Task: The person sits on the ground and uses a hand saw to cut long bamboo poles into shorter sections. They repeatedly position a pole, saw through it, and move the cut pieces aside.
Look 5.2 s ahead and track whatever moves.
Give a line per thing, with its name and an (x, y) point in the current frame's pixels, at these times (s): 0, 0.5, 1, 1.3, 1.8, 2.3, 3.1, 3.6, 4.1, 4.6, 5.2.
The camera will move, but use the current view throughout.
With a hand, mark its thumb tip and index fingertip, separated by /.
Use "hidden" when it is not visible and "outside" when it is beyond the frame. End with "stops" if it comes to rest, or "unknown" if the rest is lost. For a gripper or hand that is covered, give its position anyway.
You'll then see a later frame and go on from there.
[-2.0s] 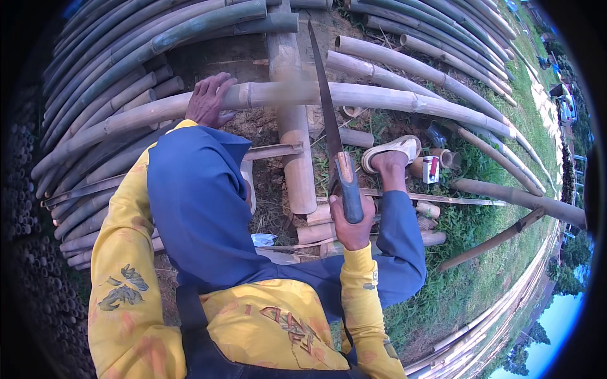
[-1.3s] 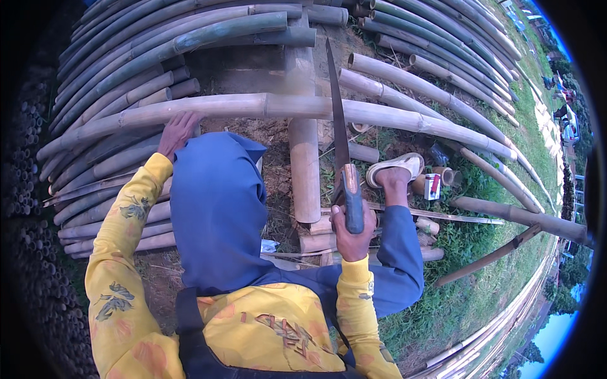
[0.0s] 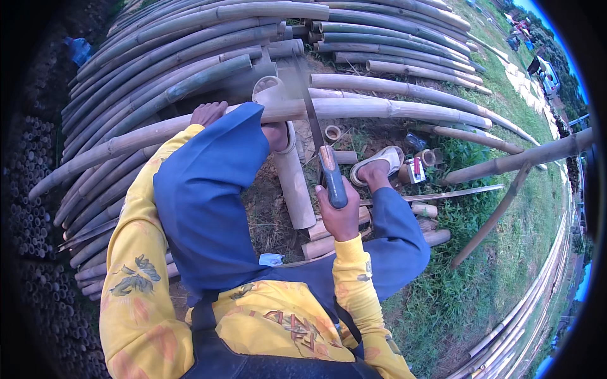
hand saw: (322, 144) (320, 141) (314, 137) (316, 136) (312, 131) (312, 128) (310, 109) (304, 142) (310, 143) (314, 150) (318, 187)
long pale bamboo pole: (273, 111) (272, 102) (273, 101) (272, 102) (272, 100) (272, 100) (283, 98) (287, 102) (273, 101) (272, 102) (268, 104)
right hand: (318, 188)/(325, 187) (318, 186)/(324, 185) (310, 180)/(316, 177) (313, 181)/(318, 179) (312, 177)/(315, 172) (309, 171)/(314, 168) (311, 148)/(316, 147) (295, 172)/(307, 163) (305, 191)/(311, 199) (309, 193)/(314, 189) (311, 230)/(316, 229)

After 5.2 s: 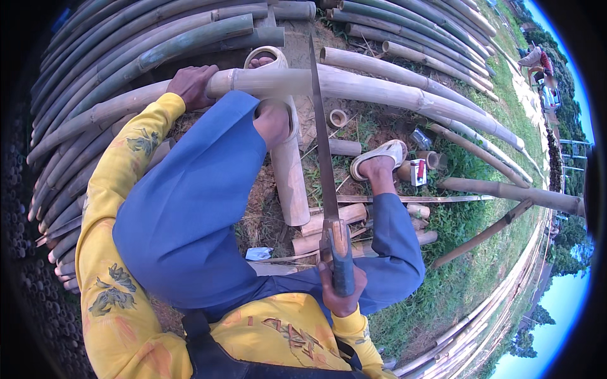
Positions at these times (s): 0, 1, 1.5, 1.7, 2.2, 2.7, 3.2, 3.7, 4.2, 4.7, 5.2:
hand saw: (330, 204) (336, 195) (332, 157) (329, 147) (332, 183) (332, 204) (333, 203) (330, 185) (331, 210) (332, 225) (333, 223)
left hand: (215, 96)/(214, 73) (221, 94)/(220, 72) (218, 95)/(217, 72) (216, 101)/(215, 78) (218, 93)/(214, 70) (216, 98)/(214, 76) (216, 100)/(213, 77) (217, 108)/(214, 86) (215, 100)/(209, 78) (219, 101)/(213, 79) (219, 100)/(215, 77)
right hand: (320, 254)/(326, 253) (327, 250)/(330, 245) (325, 220)/(330, 221) (318, 206)/(323, 206) (322, 239)/(328, 238) (322, 259)/(326, 251) (323, 262)/(329, 256) (322, 249)/(329, 237) (325, 268)/(329, 254) (323, 281)/(329, 269) (329, 273)/(335, 256)

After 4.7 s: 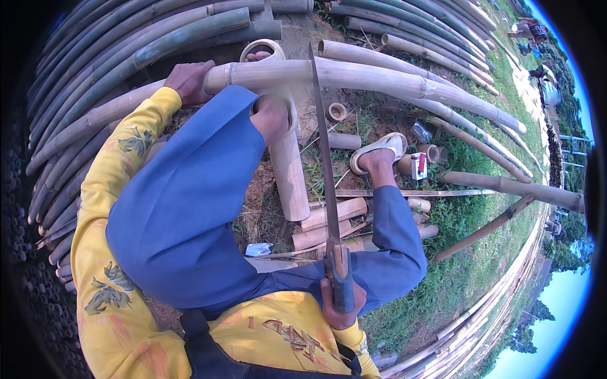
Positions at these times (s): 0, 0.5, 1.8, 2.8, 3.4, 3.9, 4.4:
hand saw: (333, 218) (334, 216) (334, 155) (335, 214) (338, 158) (332, 110) (339, 120)
right hand: (324, 275)/(330, 262) (330, 266)/(336, 249) (327, 218)/(334, 213) (327, 242)/(333, 240) (331, 214)/(338, 199) (324, 160)/(330, 161) (333, 188)/(337, 183)

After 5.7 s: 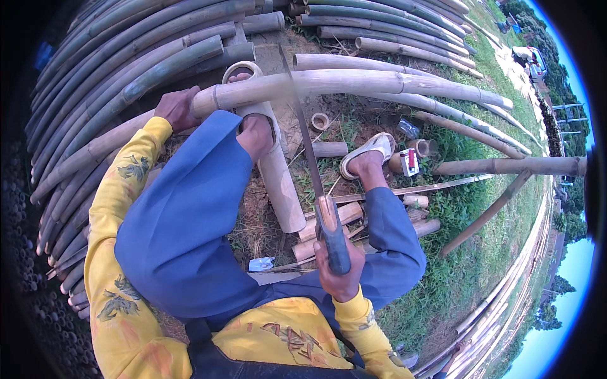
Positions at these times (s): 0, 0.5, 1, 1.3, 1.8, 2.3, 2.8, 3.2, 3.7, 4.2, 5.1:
hand saw: (319, 189) (313, 163) (313, 151) (319, 205) (322, 203) (321, 199) (324, 200) (323, 196) (323, 192) (336, 192) (340, 173)
right hand: (314, 240)/(319, 228) (314, 220)/(320, 212) (314, 213)/(318, 204) (317, 250)/(322, 235) (320, 254)/(324, 241) (318, 252)/(322, 245) (323, 257)/(327, 247) (321, 248)/(327, 235) (322, 248)/(327, 240) (338, 251)/(345, 241) (346, 239)/(351, 232)

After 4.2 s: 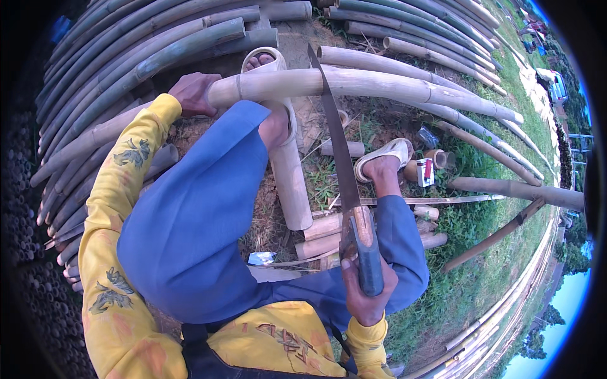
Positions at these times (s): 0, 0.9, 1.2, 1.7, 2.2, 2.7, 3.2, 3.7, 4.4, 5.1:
hand saw: (350, 197) (357, 179) (348, 178) (349, 186) (329, 123) (333, 118) (331, 138) (332, 172) (338, 117) (335, 161)
left hand: (213, 110)/(217, 88) (221, 96)/(220, 71) (215, 92)/(208, 72) (221, 103)/(215, 79) (223, 95)/(216, 75) (229, 95)/(218, 74) (225, 99)/(217, 75) (221, 101)/(215, 76) (227, 95)/(220, 72) (224, 97)/(220, 72)
right hand: (344, 260)/(352, 251) (354, 249)/(360, 242) (346, 246)/(354, 233) (346, 252)/(354, 247) (318, 186)/(327, 186) (329, 172)/(336, 176) (326, 191)/(334, 193) (323, 223)/(328, 220) (330, 177)/(337, 181) (326, 208)/(331, 208)

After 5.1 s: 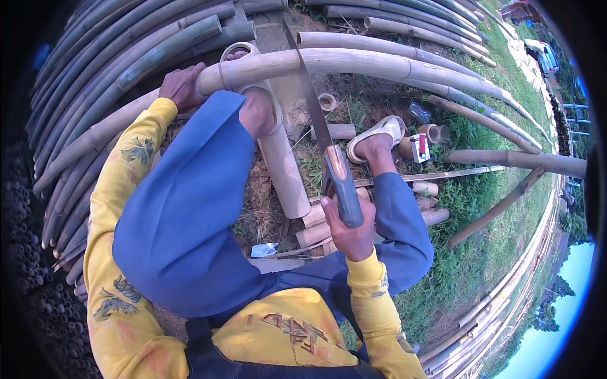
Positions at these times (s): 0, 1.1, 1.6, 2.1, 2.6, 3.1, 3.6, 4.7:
hand saw: (326, 145) (328, 179) (329, 183) (328, 189) (330, 184) (331, 190) (326, 192) (390, 281)
long pale bamboo pole: (258, 67) (254, 67) (257, 68) (252, 68) (248, 67) (243, 69) (201, 79) (143, 95)
left hand: (210, 94)/(203, 70) (207, 98)/(200, 74) (210, 95)/(203, 71) (204, 93)/(198, 70) (200, 92)/(193, 71) (196, 91)/(192, 72) (196, 91)/(191, 71) (179, 96)/(175, 62)
right hand: (321, 194)/(327, 193) (327, 229)/(332, 214) (327, 230)/(329, 220) (324, 227)/(328, 208) (327, 220)/(331, 199) (328, 232)/(332, 209) (327, 234)/(330, 223) (360, 290)/(371, 287)

